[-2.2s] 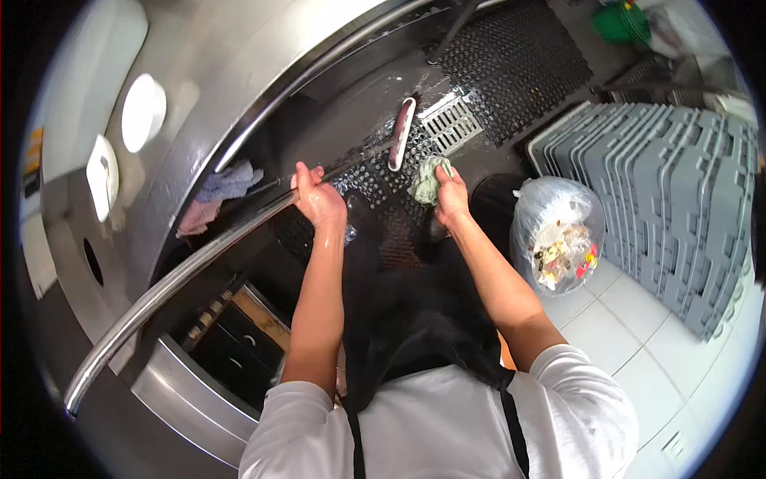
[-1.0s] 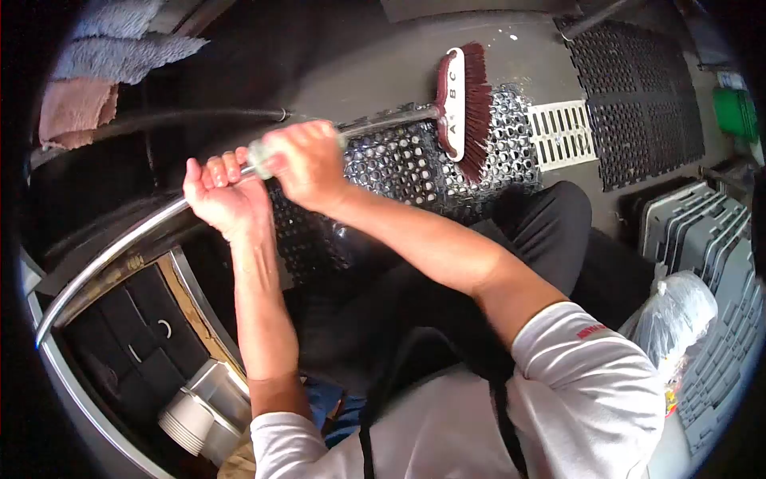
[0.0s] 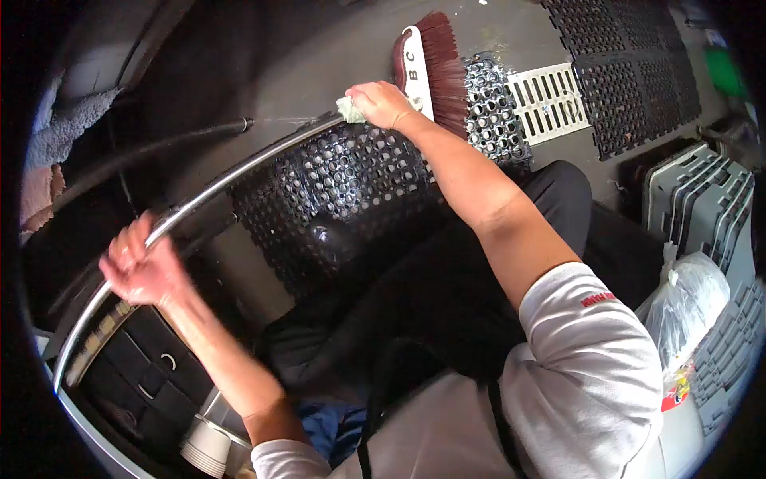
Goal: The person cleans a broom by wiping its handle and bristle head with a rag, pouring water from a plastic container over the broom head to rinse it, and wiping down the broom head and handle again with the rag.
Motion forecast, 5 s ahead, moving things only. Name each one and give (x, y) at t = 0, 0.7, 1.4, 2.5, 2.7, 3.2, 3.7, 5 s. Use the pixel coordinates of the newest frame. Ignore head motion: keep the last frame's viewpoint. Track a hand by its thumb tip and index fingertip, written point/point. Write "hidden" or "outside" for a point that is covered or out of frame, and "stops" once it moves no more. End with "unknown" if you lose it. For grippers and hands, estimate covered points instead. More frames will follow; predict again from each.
maroon broom with metal handle: (245, 168) (220, 170) (222, 167) (213, 170) (228, 160) (243, 159) (214, 176) (80, 243)
pale green rag: (349, 109) (323, 115) (308, 118) (298, 114) (369, 86) (467, 63) (443, 102) outside
left hand: (103, 255)/(126, 272) (84, 239)/(107, 263) (92, 227)/(115, 253) (97, 205)/(132, 234) (101, 197)/(131, 230) (245, 124)/(260, 143) (356, 95)/(367, 96) (76, 209)/(127, 216)
right hand: (355, 91)/(351, 96) (322, 136)/(327, 106) (311, 124)/(311, 105) (294, 110)/(302, 104) (370, 77)/(371, 83) (472, 48)/(481, 44) (440, 105)/(443, 84) outside

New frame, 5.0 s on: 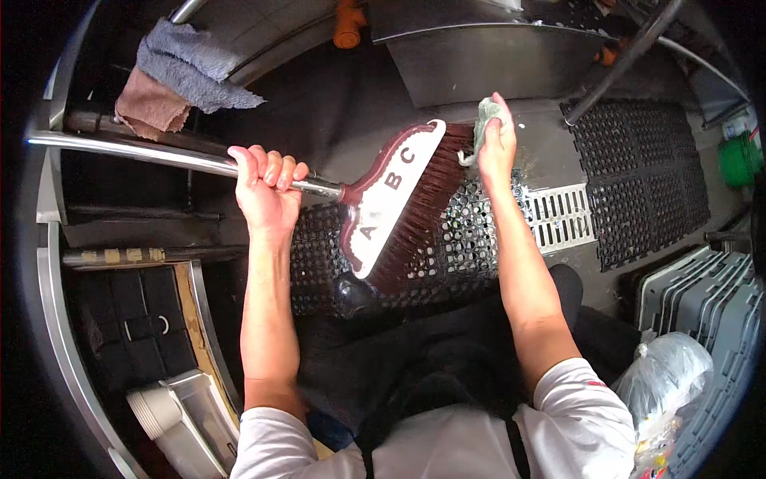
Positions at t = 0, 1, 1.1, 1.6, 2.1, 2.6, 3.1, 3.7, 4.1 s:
maroon broom with metal handle: (215, 165) (299, 214) (300, 218) (280, 219) (305, 221) (306, 220) stops
pale green rag: (483, 123) (450, 204) (446, 208) (431, 211) (423, 178) (419, 201) (428, 215) (419, 204) (424, 177)
left hand: (227, 146)/(259, 175) (368, 199)/(375, 201) (380, 208)/(378, 212) (402, 212)/(396, 212) (418, 220)/(418, 218) (418, 229)/(420, 224) (417, 234)/(418, 224) (415, 234)/(413, 228) (418, 235)/(406, 228)
right hand: (498, 114)/(497, 95) (441, 202)/(438, 193) (426, 219)/(426, 199) (425, 226)/(419, 203) (433, 177)/(426, 166) (427, 205)/(423, 179) (438, 232)/(426, 224) (427, 206)/(423, 200) (429, 179)/(429, 176)

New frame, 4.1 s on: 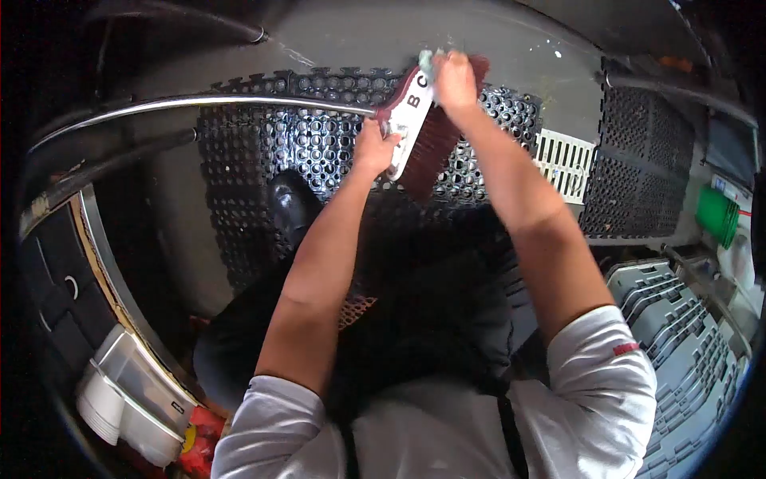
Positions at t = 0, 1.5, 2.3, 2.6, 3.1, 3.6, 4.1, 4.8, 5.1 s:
maroon broom with metal handle: (245, 99) (255, 90) outside outside outside outside outside outside outside
pale green rag: (429, 65) (425, 102) (556, 17) (579, 12) (552, 50) (530, 94) (529, 109) (543, 134) (555, 107)
left hand: (397, 139)/(381, 124) (383, 87)/(397, 100) outside/(495, 15) outside/(507, 1) outside outside/(528, 23) outside/(530, 18) outside/(541, 13) outside/(529, 17)
right hand: (436, 69)/(436, 65) (433, 109)/(434, 96) (552, 29)/(567, 28) (567, 18)/(604, 25) (548, 61)/(578, 55) (524, 104)/(551, 98) (533, 125)/(553, 115) (544, 137)/(572, 139) (554, 118)/(577, 118)

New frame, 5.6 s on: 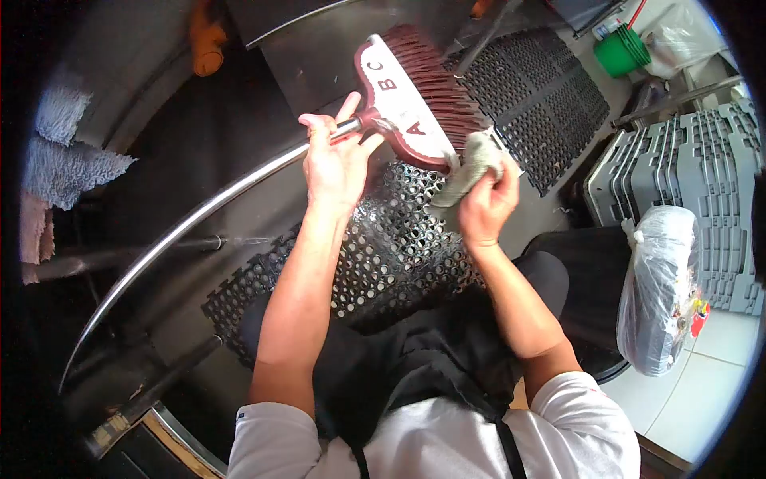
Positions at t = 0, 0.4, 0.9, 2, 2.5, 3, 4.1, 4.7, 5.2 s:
maroon broom with metal handle: (227, 195) (234, 204) (222, 203) (223, 194) (238, 209) (233, 207) (247, 225) (234, 233) (234, 246)
pale green rag: (472, 165) (458, 134) (432, 179) (396, 142) (398, 160) (473, 128) (423, 152) (422, 182) (441, 104)
left hand: (297, 116)/(337, 128) (326, 118)/(349, 117) (316, 114)/(338, 121) (315, 120)/(332, 121) (320, 130)/(342, 130) (300, 128)/(325, 137) (333, 139)/(354, 155) (328, 153)/(349, 172) (334, 179)/(343, 182)
right hand: (490, 162)/(490, 152) (460, 143)/(463, 123) (443, 180)/(431, 153) (418, 163)/(413, 140) (414, 181)/(409, 145) (498, 119)/(484, 123) (421, 147)/(424, 130) (426, 190)/(426, 175) (456, 111)/(416, 83)

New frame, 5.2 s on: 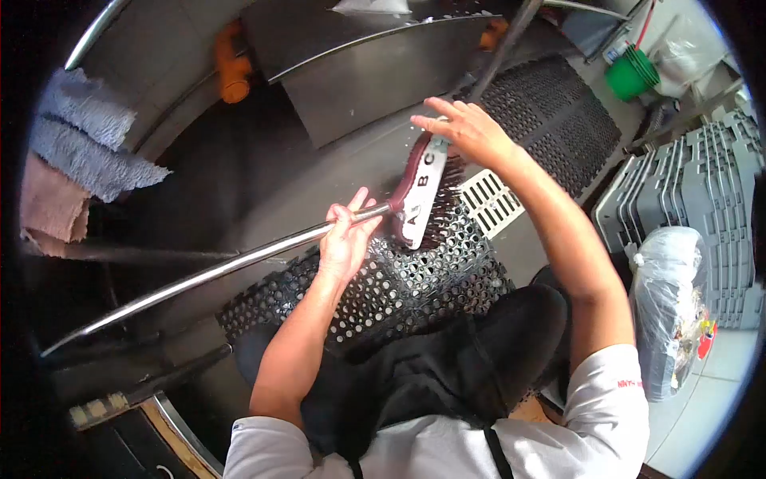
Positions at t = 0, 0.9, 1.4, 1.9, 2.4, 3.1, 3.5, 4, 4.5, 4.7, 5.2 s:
maroon broom with metal handle: (251, 256) (233, 260) (253, 256) (266, 257) (268, 252) (268, 248) stops
pale green rag: (440, 138) (413, 236) (401, 278) (362, 214) (392, 211) (410, 234) (425, 196) (393, 200) (404, 202) (418, 217) (421, 254)
left hand: (344, 204)/(352, 208) (309, 226)/(333, 227) (369, 223)/(355, 223) (375, 232)/(361, 234) (378, 223)/(366, 224) (371, 214)/(360, 214) (414, 220)/(397, 200) (411, 212)/(388, 194) (405, 214)/(380, 204) (402, 211)/(380, 201) (386, 209)/(370, 208)
right hand: (456, 144)/(417, 120) (458, 244)/(448, 232) (409, 280)/(405, 273) (382, 233)/(375, 222) (399, 223)/(395, 216) (418, 244)/(407, 226) (428, 194)/(423, 175) (408, 211)/(392, 189) (419, 214)/(408, 199) (422, 213)/(410, 201) (437, 255)/(427, 247)

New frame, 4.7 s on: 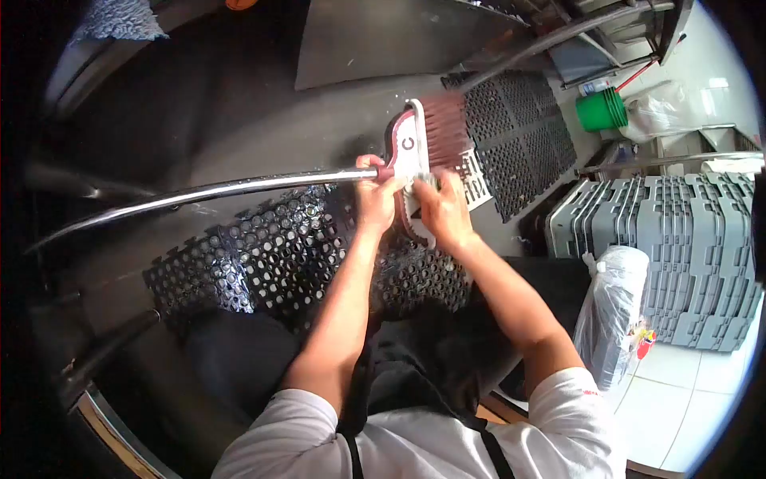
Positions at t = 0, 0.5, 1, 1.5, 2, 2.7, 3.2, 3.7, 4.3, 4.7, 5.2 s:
maroon broom with metal handle: (239, 186) (227, 191) (228, 201) stops
pale green rag: (421, 187) (405, 226) (470, 178) (501, 159) (507, 159) (518, 199) (465, 208) (458, 198) (404, 194) (396, 194) (396, 194)
white paper towel: hidden hidden hidden outside outside (472, 170) (419, 202) (378, 182) (366, 171) stops
left hand: (403, 177)/(382, 160) (373, 171)/(356, 167) (382, 190)/(365, 179) outside outside (444, 166)/(447, 160) (385, 178)/(409, 181) (349, 186)/(343, 151) (345, 179)/(334, 150) (348, 176)/(338, 154) (345, 175)/(337, 157)
right hand: (426, 184)/(418, 169) (421, 230)/(412, 220) (482, 183)/(481, 172) (507, 163)/(506, 154) (519, 156)/(511, 155) (509, 179)/(514, 134) (461, 194)/(459, 190) (444, 191)/(427, 155) (396, 183)/(402, 182) (396, 181)/(394, 179) (398, 182)/(393, 179)

